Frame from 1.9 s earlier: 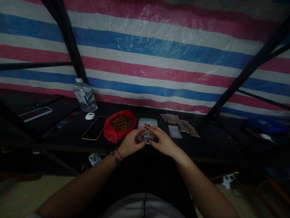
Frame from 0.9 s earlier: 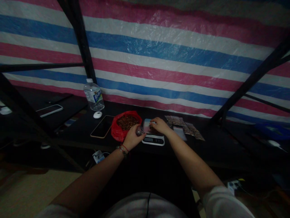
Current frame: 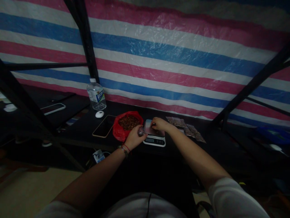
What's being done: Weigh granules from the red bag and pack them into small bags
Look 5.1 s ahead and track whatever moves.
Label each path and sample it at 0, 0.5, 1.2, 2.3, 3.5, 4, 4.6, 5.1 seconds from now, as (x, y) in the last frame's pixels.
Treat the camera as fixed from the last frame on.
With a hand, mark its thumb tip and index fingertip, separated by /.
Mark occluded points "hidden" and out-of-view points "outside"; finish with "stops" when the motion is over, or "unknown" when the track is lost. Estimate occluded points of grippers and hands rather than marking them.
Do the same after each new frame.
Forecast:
small clear zip bag: (142, 131) (142, 131) (141, 131) (140, 130) (147, 136) (156, 143) (157, 140) (158, 141)
small heap of brown granules: (154, 127) (153, 126) (141, 128) hidden hidden hidden hidden hidden
left hand: (146, 135)/(144, 126) (146, 135)/(144, 127) (145, 133)/(143, 127) (146, 133)/(142, 126) (150, 139)/(151, 132) (158, 149)/(160, 141) (158, 147)/(160, 143) (153, 136)/(152, 136)
right hand: (153, 127)/(151, 127) (153, 125)/(151, 126) (143, 129)/(140, 129) (154, 126)/(152, 126) (147, 135)/(143, 135) (164, 135)/(161, 136) (161, 136)/(161, 136) (161, 136)/(160, 137)

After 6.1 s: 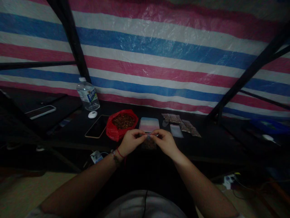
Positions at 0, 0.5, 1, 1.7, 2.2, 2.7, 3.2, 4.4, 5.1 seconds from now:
small clear zip bag: (149, 142) (150, 141) (151, 136) (193, 126) (192, 130) stops
small clear scoop cup: (165, 123) (165, 123) (165, 123) (165, 123) (167, 122) (167, 122) (159, 118) (160, 113) (140, 117)
left hand: (147, 136)/(147, 136) (147, 136)/(147, 137) (144, 133)/(144, 133) (119, 124)/(124, 123) (127, 132)/(127, 129) (124, 127)/(125, 126) (121, 130)/(118, 123) (122, 127)/(124, 119) (130, 133)/(135, 130)
right hand: (151, 135)/(150, 136) (152, 135)/(152, 136) (152, 135)/(152, 130) (187, 123)/(193, 122) (165, 124)/(169, 117) (165, 124)/(166, 119) (154, 118)/(152, 116) (156, 116)/(157, 112) (137, 122)/(137, 113)

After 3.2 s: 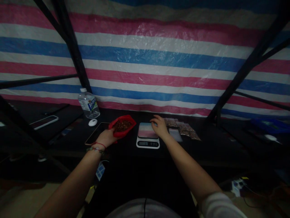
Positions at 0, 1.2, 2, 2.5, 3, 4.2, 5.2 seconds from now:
small clear scoop cup: (155, 124) (154, 119) (135, 123) hidden hidden (120, 128) (120, 128)
left hand: (120, 136)/(117, 130) (120, 133)/(122, 126) (129, 139)/(134, 136) (123, 134)/(119, 131) (123, 132)/(123, 132) (118, 129)/(122, 123) (123, 128)/(123, 125)
right hand: (152, 123)/(150, 121) (154, 121)/(155, 117) (135, 128)/(134, 119) (131, 126)/(129, 128) unknown

